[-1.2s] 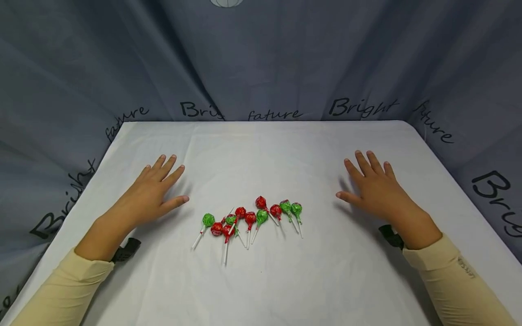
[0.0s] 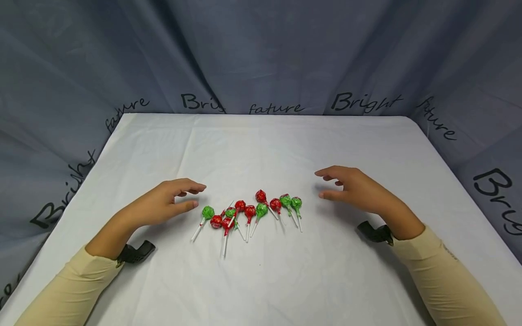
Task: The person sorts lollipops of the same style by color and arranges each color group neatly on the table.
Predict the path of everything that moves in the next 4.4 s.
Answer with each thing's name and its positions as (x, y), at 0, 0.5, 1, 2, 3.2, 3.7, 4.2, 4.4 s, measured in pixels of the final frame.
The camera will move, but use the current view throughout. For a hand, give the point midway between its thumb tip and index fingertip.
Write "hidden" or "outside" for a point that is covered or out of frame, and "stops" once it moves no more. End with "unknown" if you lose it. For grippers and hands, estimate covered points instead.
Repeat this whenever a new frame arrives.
green lollipop: (207, 214) (207, 214) (207, 214) (209, 211) (210, 206) (219, 185) (223, 159) (225, 148)
left hand: (207, 196) (212, 198) (215, 205) (216, 212) (217, 207) (225, 186) (229, 159) (230, 149)
right hand: (325, 186) (310, 192) (303, 202) stops

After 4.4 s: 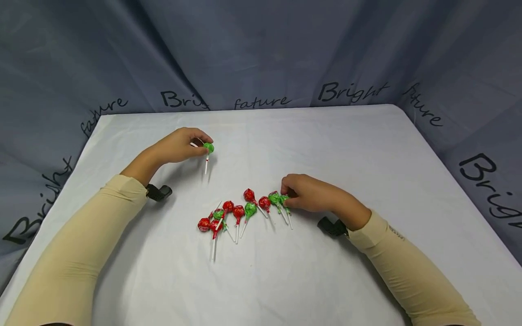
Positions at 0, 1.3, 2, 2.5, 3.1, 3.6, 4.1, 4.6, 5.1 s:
green lollipop: (209, 149) (207, 130) stops
left hand: (215, 148) (213, 126) (214, 126) (210, 121) (210, 144) (217, 179) (216, 216) (212, 227) (209, 229)

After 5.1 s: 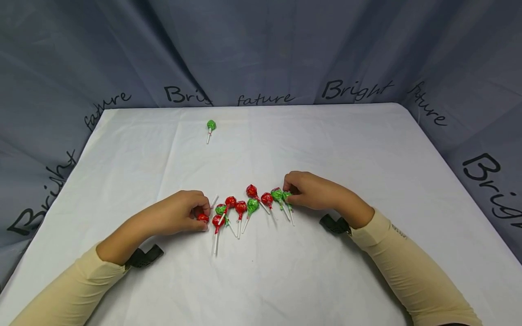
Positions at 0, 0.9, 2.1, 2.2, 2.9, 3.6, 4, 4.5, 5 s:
green lollipop: (287, 197) (280, 165) (245, 126) (240, 124) (228, 125) (225, 126) (223, 125) (222, 126) (226, 128)
right hand: (293, 198) (288, 166) (252, 125) (247, 123) (234, 122) stops

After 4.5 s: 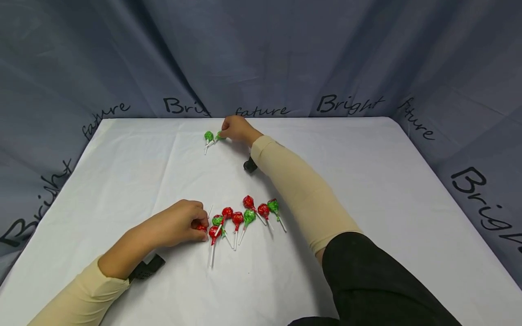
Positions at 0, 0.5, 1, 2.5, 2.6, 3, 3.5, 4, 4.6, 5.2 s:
red lollipop: (201, 227) (201, 228) (202, 227) (203, 229) (204, 229) (202, 229) (199, 224) (197, 208) (195, 181) (196, 157)
left hand: (211, 237) (211, 238) (211, 237) (212, 238) (212, 238) (212, 238) (210, 230) (207, 211) (204, 181) (205, 156)
right hand: (227, 133) (230, 134) (232, 132) (277, 207) stops

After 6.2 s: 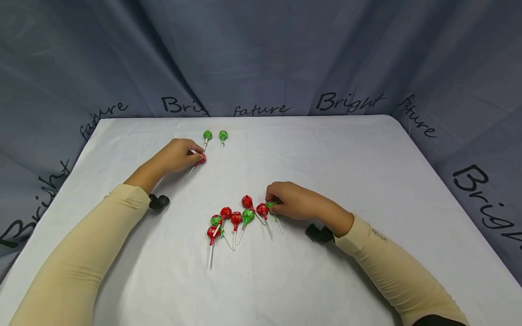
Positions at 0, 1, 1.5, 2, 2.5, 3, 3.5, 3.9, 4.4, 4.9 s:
left hand: (209, 154) (210, 158) (209, 156) (209, 159) (209, 157) (207, 156) (205, 159) (210, 181) (220, 222) (219, 233)

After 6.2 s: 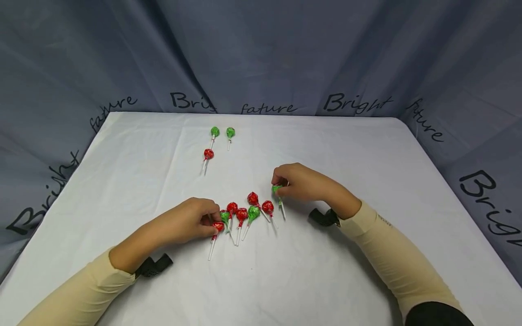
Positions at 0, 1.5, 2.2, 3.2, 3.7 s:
green lollipop: (277, 190) (250, 136) (245, 134) stops
right hand: (282, 191) (256, 135) (252, 130) (254, 132) (258, 168)

